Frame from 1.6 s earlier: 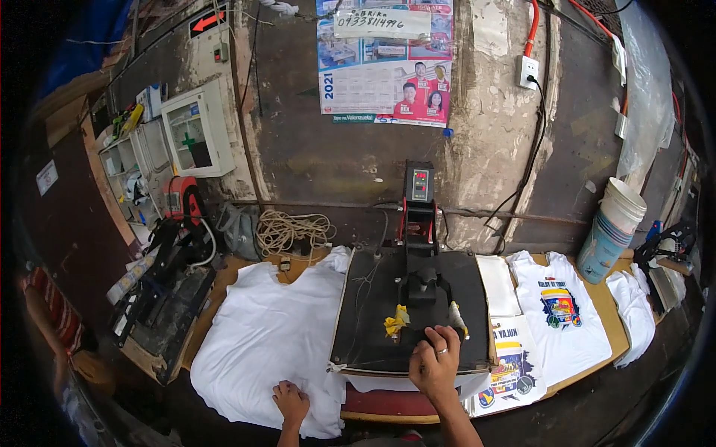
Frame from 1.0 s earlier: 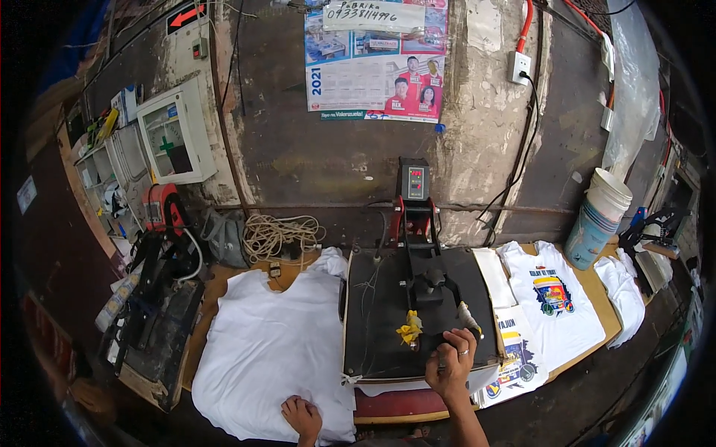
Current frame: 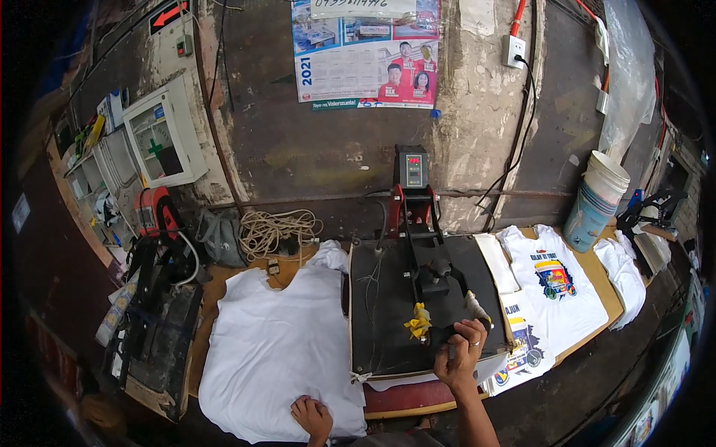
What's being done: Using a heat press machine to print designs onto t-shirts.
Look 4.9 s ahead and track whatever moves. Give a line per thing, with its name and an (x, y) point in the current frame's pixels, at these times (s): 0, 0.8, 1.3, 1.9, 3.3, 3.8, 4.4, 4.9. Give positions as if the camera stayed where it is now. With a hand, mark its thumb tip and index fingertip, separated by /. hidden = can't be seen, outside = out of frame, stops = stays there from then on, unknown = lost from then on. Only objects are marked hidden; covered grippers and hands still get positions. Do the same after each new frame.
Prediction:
black heat press lid with lever handle: (423, 305) (423, 305) (424, 292) (432, 289) (426, 278) stops
white transfer paper sheet: hidden hidden hidden hidden (442, 345) (470, 340) (497, 351) (592, 333)
left hand: (320, 407)/(315, 404) (311, 400)/(309, 399) (460, 345)/(456, 307) (494, 334)/(482, 313) (372, 361)/(360, 366) (399, 347)/(394, 353) (485, 433)/(485, 428) (488, 429)/(487, 426)
right hand: (447, 348)/(452, 341) (448, 349)/(451, 329) (436, 344)/(441, 333) (463, 318)/(464, 305) (560, 317)/(556, 307) (504, 397)/(498, 394) (554, 348)/(543, 344) (600, 299)/(598, 298)

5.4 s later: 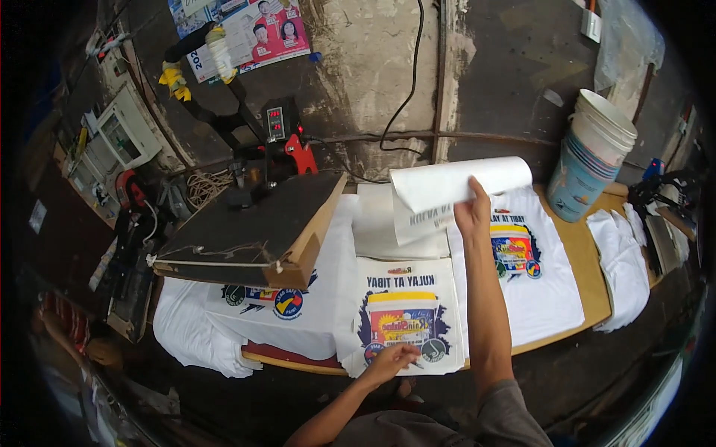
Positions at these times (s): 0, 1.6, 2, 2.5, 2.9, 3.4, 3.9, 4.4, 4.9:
white transfer paper sheet: (450, 199) (405, 215) stops
white shirt with colorful print: (280, 307) (280, 307) (280, 307) (291, 300) (287, 304) (423, 343) (529, 295) (542, 177) (512, 245)
left hand: (412, 358)/(416, 354) (362, 398)/(364, 394) (317, 403)/(318, 402) (209, 303)/(224, 297) (192, 294)/(198, 291) (277, 403)/(285, 385) (415, 245)/(394, 226) (481, 158)/(458, 134) (460, 295)/(453, 274)
right hand: (465, 185)/(464, 179) (385, 243)/(386, 228) (377, 258)/(379, 246) (365, 341)/(357, 335) (372, 305)/(369, 295) (610, 327)/(597, 307) (656, 231)/(656, 221) (636, 176)/(632, 161) (584, 268)/(584, 251)

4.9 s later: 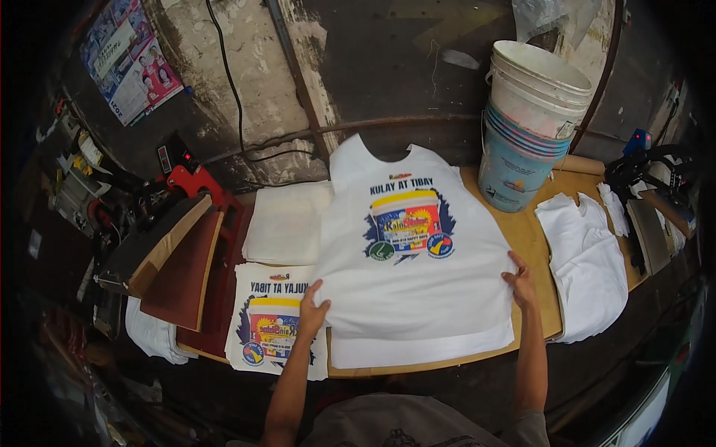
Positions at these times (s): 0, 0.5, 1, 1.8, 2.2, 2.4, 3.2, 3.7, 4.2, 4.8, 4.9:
white shirt with colorful print: (412, 246) (407, 259) (417, 273) (417, 267) (414, 256) stops
left hand: (329, 304)/(321, 282) (337, 327)/(331, 308) (328, 345)/(322, 317) (350, 358)/(351, 345) (371, 313)/(371, 294) (384, 251)/(378, 234) (426, 184)/(424, 170) (437, 250)/(438, 231) (362, 361)/(358, 340) (243, 405)/(241, 395) (230, 409)/(229, 401)
right hand: (503, 277)/(508, 254) (492, 302)/(500, 280) (501, 321)/(505, 300) (475, 329)/(483, 312) (444, 336)/(451, 318) (443, 340)/(449, 324) (441, 346)/(443, 333) (440, 342)/(443, 328) (445, 333)/(450, 317) (385, 354)/(387, 342) (388, 351)/(391, 341)

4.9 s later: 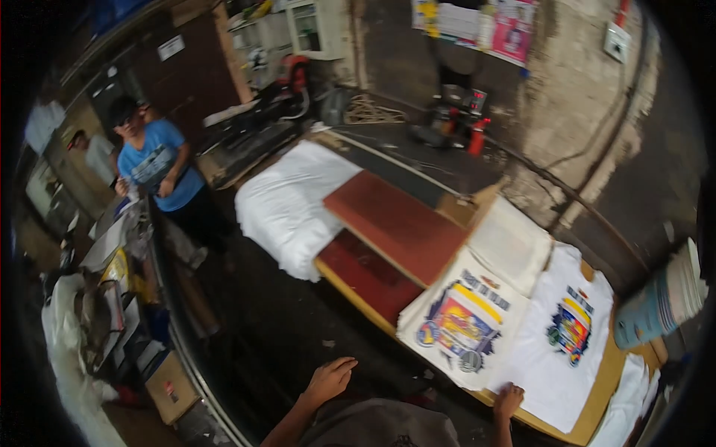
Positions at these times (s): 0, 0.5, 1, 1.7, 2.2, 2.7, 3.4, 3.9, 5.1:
plain white shirt: (291, 207) (291, 207) (291, 207) (291, 207) (315, 204) (327, 213) (311, 193) (307, 191) (236, 244)
left hand: (352, 371)/(357, 362) (347, 346)/(353, 342) (301, 224)/(301, 213) (325, 205)/(325, 190) (324, 205)/(325, 192) (323, 206)/(325, 195) (318, 182)/(323, 187) (318, 179)/(316, 187) (198, 231)/(193, 223)
right hand: (504, 392)/(510, 385) (460, 336)/(458, 331) (350, 263)/(343, 251) (295, 193)/(298, 186) (380, 167)/(384, 170) (395, 170)/(403, 176) (315, 189)/(317, 188) (316, 186)/(322, 187) (305, 180)/(308, 179)

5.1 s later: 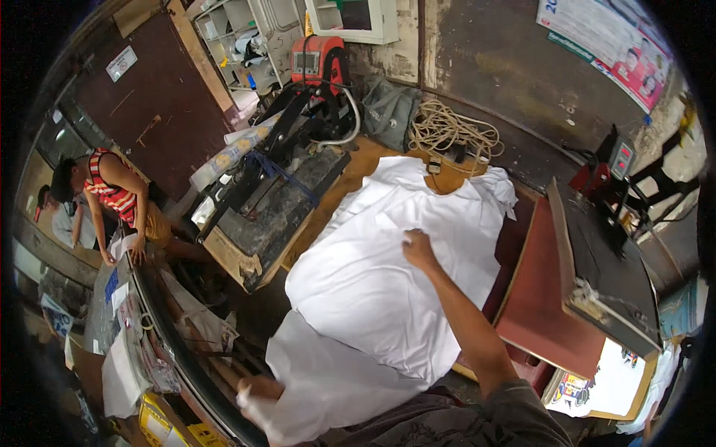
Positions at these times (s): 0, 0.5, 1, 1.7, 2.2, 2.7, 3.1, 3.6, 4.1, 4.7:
plain white shirt: (336, 374) (426, 405) (528, 420) (537, 414) (535, 426) (504, 419) (509, 411) (523, 370) (522, 373) (545, 363)
left hand: (280, 389)/(262, 377) (433, 424)/(438, 408) (506, 429)/(515, 419) (527, 413)/(527, 409) (536, 422)/(538, 417) (538, 435)/(536, 429) (452, 406)/(459, 400) (464, 321)/(460, 311) (467, 362)/(467, 325) (482, 318)/(489, 293)
right hand: (394, 245)/(395, 240) (436, 439)/(433, 427) (582, 419)/(579, 399) (594, 418)/(591, 407) (579, 433)/(580, 432) (537, 416)/(542, 412) (574, 422)/(576, 414) (619, 372)/(614, 364) (586, 404)/(596, 384) (626, 369)/(628, 361)

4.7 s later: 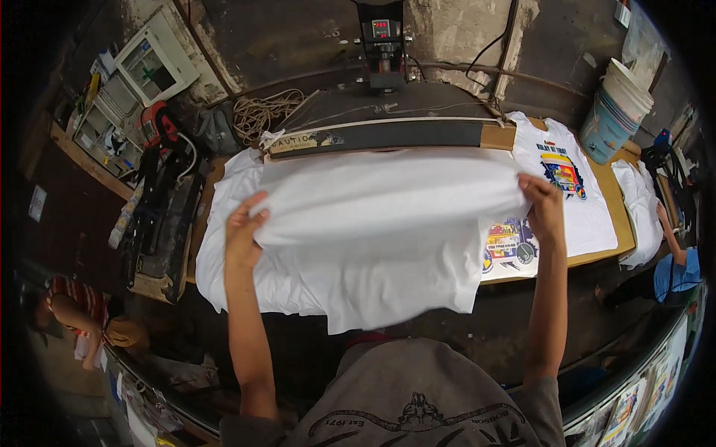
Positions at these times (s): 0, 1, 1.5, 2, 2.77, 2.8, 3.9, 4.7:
plain white shirt: (392, 229) (394, 284) (395, 278) (386, 243) (390, 235) (390, 235) (383, 220) (389, 197)
left hand: (268, 214)/(265, 195) (268, 286)/(254, 246) (281, 298)/(259, 246) (245, 161)/(252, 145) (264, 162)/(279, 157) (264, 162)/(279, 157) (279, 189)/(278, 177) (291, 228)/(286, 209)
right hand: (521, 185)/(518, 178) (532, 259)/(534, 229) (528, 272)/(527, 220) (488, 127)/(487, 121) (490, 148)/(489, 141) (491, 148)/(490, 141) (490, 178)/(490, 165) (484, 228)/(493, 203)

